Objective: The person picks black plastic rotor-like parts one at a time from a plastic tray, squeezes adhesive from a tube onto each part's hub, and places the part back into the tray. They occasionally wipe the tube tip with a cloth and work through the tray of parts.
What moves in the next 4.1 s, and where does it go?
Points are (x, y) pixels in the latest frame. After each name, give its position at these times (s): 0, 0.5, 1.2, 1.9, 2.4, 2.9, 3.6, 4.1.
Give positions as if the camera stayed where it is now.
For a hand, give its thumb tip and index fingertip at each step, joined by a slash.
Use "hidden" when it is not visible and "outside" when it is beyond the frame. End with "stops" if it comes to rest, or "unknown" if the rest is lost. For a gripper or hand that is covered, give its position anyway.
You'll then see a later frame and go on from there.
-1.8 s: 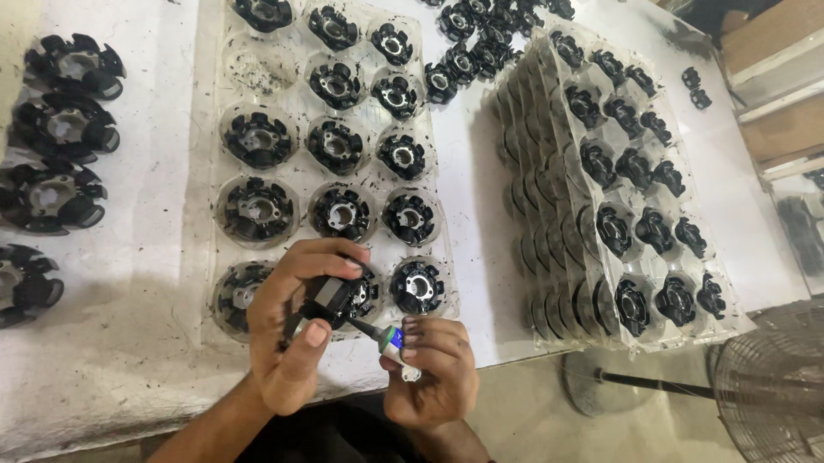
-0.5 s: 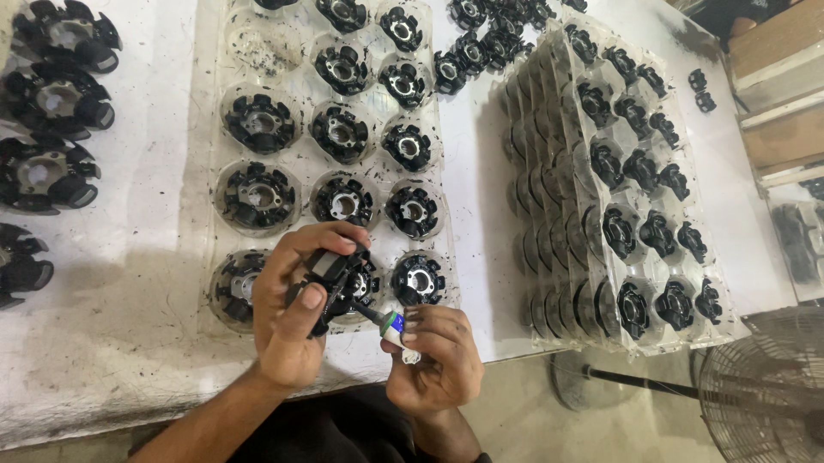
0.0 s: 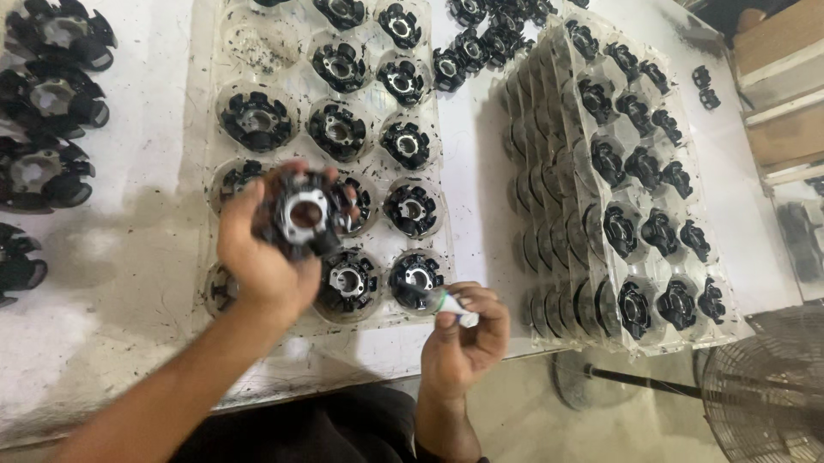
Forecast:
short squeezed glue tube: (452, 307) (464, 311) (300, 301) outside outside hidden hidden hidden
full blue and white glue tube: hidden hidden hidden hidden hidden hidden (452, 281) (436, 290)
black rotor with metal hub: (304, 213) (281, 129) (257, 39) (257, 39) (257, 39) (257, 39) (257, 39) (258, 46)
right hand: (441, 312)/(460, 306) (455, 321)/(473, 313) (323, 300)/(323, 287) (242, 364)/(244, 348) (266, 366)/(270, 354) (285, 358)/(287, 326) (464, 288)/(460, 262) (446, 305)/(447, 282)

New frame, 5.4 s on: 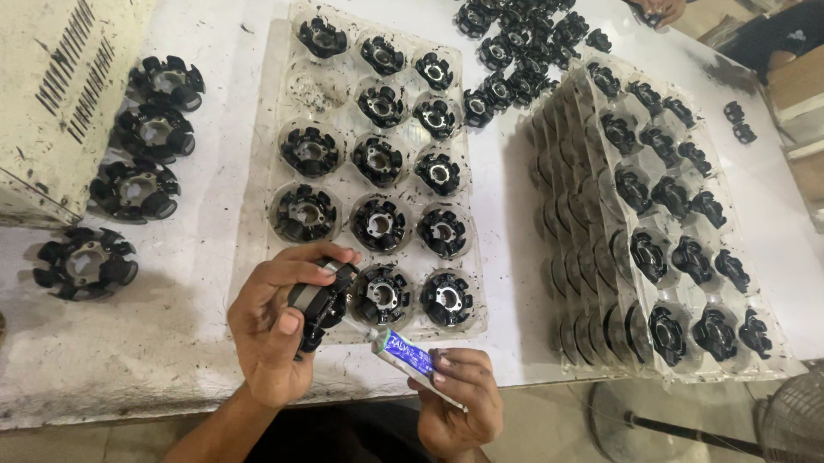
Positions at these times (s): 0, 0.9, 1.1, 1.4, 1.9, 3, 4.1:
full blue and white glue tube: (412, 360) (406, 355) (405, 355) (407, 354) (422, 347) (415, 346) (493, 325)
black rotor with metal hub: (319, 304) (331, 299) (330, 298) (328, 298) (318, 301) (331, 293) (318, 95)
left hand: (296, 310)/(326, 274) (309, 299)/(338, 269) (308, 299)/(334, 267) (301, 292)/(327, 266) (258, 295)/(302, 254) (284, 272)/(330, 257) (325, 54)/(316, 55)
right hand: (410, 370)/(436, 378) (434, 368)/(437, 377) (434, 369)/(436, 379) (431, 367)/(436, 377) (424, 357)/(448, 363) (430, 357)/(446, 367) (498, 338)/(512, 330)

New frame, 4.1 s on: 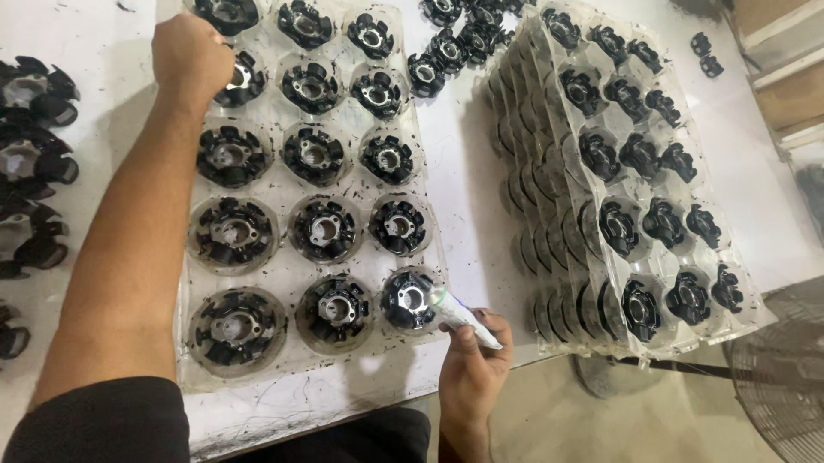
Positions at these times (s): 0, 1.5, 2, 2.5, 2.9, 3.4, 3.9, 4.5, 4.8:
full blue and white glue tube: (461, 316) (395, 382) (385, 377) (388, 372) (390, 368) (389, 362) (390, 361) (400, 353) (432, 349)
black rotor with metal hub: (313, 156) (276, 364) (282, 360) (292, 343) (290, 328) (290, 320) (289, 314) (290, 293) (279, 134)
left hand: (232, 27)/(222, 28) (245, 362)/(304, 296) (261, 355)/(316, 300) (256, 329)/(319, 292) (250, 321)/(301, 275) (240, 308)/(281, 275) (242, 301)/(285, 276) (234, 269)/(292, 251) (242, 98)/(266, 99)
right hand: (467, 330)/(482, 319) (406, 386)/(430, 415) (409, 384)/(417, 405) (419, 383)/(419, 401) (421, 378)/(422, 395) (407, 371)/(420, 395) (416, 373)/(421, 392) (417, 368)/(434, 386) (435, 365)/(465, 382)

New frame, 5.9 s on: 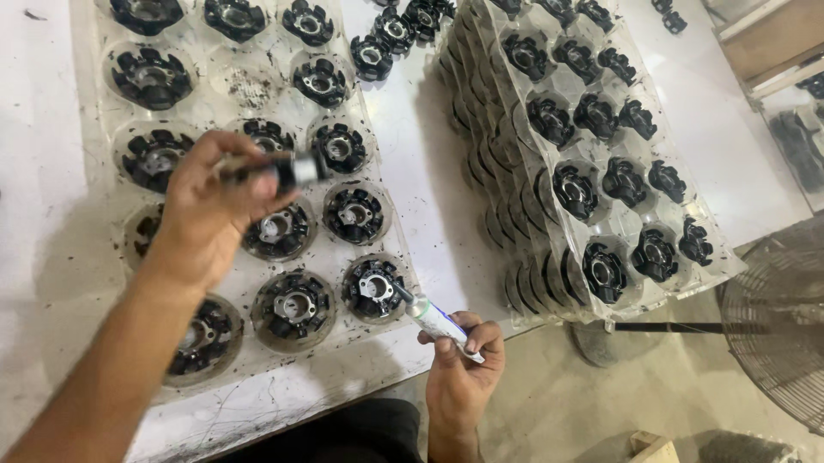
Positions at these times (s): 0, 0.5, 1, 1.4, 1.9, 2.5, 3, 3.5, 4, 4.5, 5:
full blue and white glue tube: (442, 324) (379, 366) (379, 376) (373, 374) (375, 372) (381, 366) (364, 361) (366, 358) (415, 347) (418, 340) (443, 334)
black rotor with metal hub: (273, 171) (235, 322) (250, 348) (258, 338) (252, 334) (241, 321) (252, 317) (259, 311) (231, 150) (257, 86) (240, 80)
left hand: (263, 175)/(264, 159) (194, 334)/(237, 267) (236, 358)/(283, 299) (250, 337)/(295, 293) (247, 328)/(292, 287) (187, 312)/(240, 270) (204, 303)/(256, 274) (211, 296)/(266, 270) (197, 105)/(227, 115) (266, 64)/(264, 60) (348, 170)/(330, 144)
right hand: (440, 344)/(466, 348) (386, 375)/(417, 398) (388, 384)/(414, 415) (396, 384)/(405, 409) (394, 379)/(408, 408) (388, 372)/(412, 402) (378, 368)/(398, 398) (378, 360)/(398, 390) (413, 355)/(445, 375) (421, 353)/(448, 372) (449, 351)/(470, 361)

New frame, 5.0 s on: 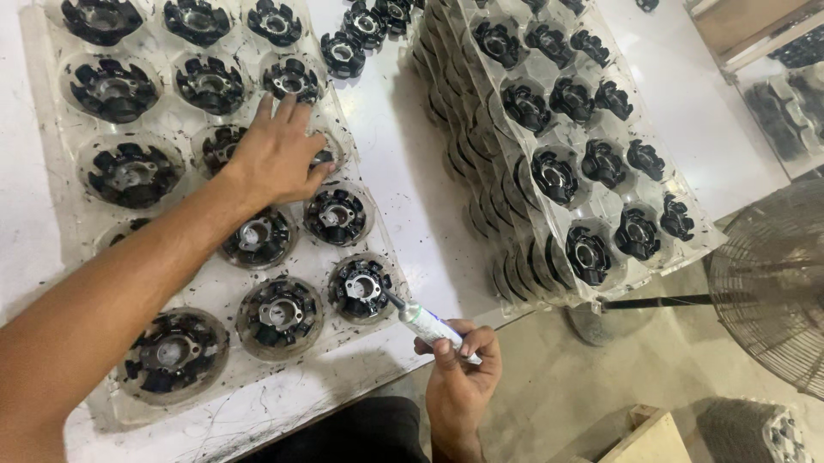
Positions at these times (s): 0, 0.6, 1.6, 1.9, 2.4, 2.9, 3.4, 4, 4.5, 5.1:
full blue and white glue tube: (433, 328) (402, 341) (370, 385) (371, 388) (369, 383) (376, 376) (365, 373) (364, 372) (416, 347) (418, 348)
black rotor with metal hub: (317, 157) (263, 293) (233, 369) (239, 364) (242, 352) (253, 342) (254, 341) (251, 339) (281, 156) (308, 143)
left hand: (327, 170)/(307, 144) (240, 310)/(249, 247) (257, 366)/(278, 314) (265, 359)/(284, 315) (252, 352)/(274, 307) (200, 338)/(247, 293) (203, 330)/(254, 297) (198, 324)/(252, 294) (256, 116)/(266, 122) (320, 97)/(288, 79)
right hand: (440, 345)/(462, 353) (403, 354)/(436, 365) (378, 387)/(407, 421) (384, 385)/(410, 419) (386, 385)/(411, 420) (383, 380)/(412, 410) (381, 375)/(403, 413) (379, 374)/(407, 411) (412, 357)/(448, 382) (421, 358)/(452, 375)

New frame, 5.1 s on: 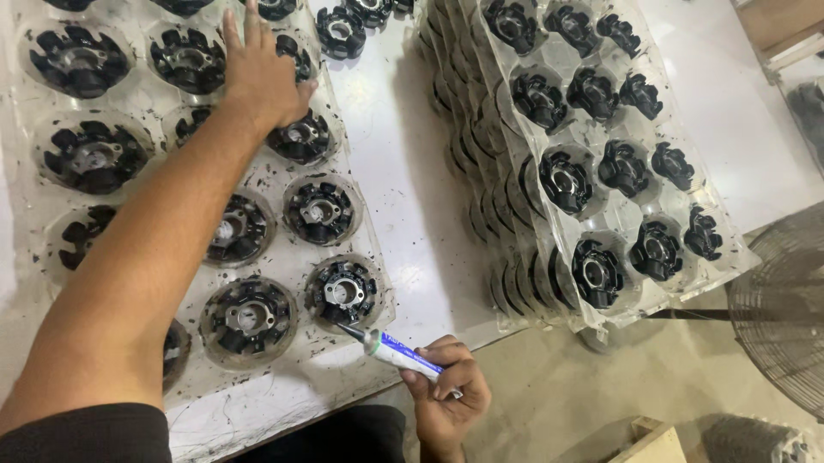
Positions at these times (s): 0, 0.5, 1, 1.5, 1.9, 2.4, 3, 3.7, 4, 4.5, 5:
full blue and white glue tube: (404, 358) (428, 337) (357, 333) (316, 304) (306, 286) (303, 293) (305, 298) (321, 314) (313, 330) (313, 332) (405, 302)
black rotor with metal hub: (286, 62) (292, 221) (149, 336) (149, 272) (139, 266) (136, 267) (138, 272) (147, 292) (150, 307) (154, 307) (184, 187)
left hand: (317, 78)/(284, 57) (298, 235)/(295, 234) (108, 370)/(184, 254) (126, 242)/(196, 200) (123, 236)/(192, 195) (125, 235)/(198, 199) (117, 236)/(186, 198) (91, 271)/(155, 221) (102, 283)/(166, 242) (106, 281)/(172, 242) (136, 148)/(188, 141)
right hand: (406, 369)/(438, 391) (434, 356)/(459, 371) (361, 354)/(399, 368) (328, 317)/(353, 350) (328, 299)/(342, 327) (322, 300)/(342, 336) (335, 310)/(347, 342) (330, 327)/(362, 364) (331, 334)/(356, 381) (326, 335)/(356, 382) (398, 314)/(424, 339)

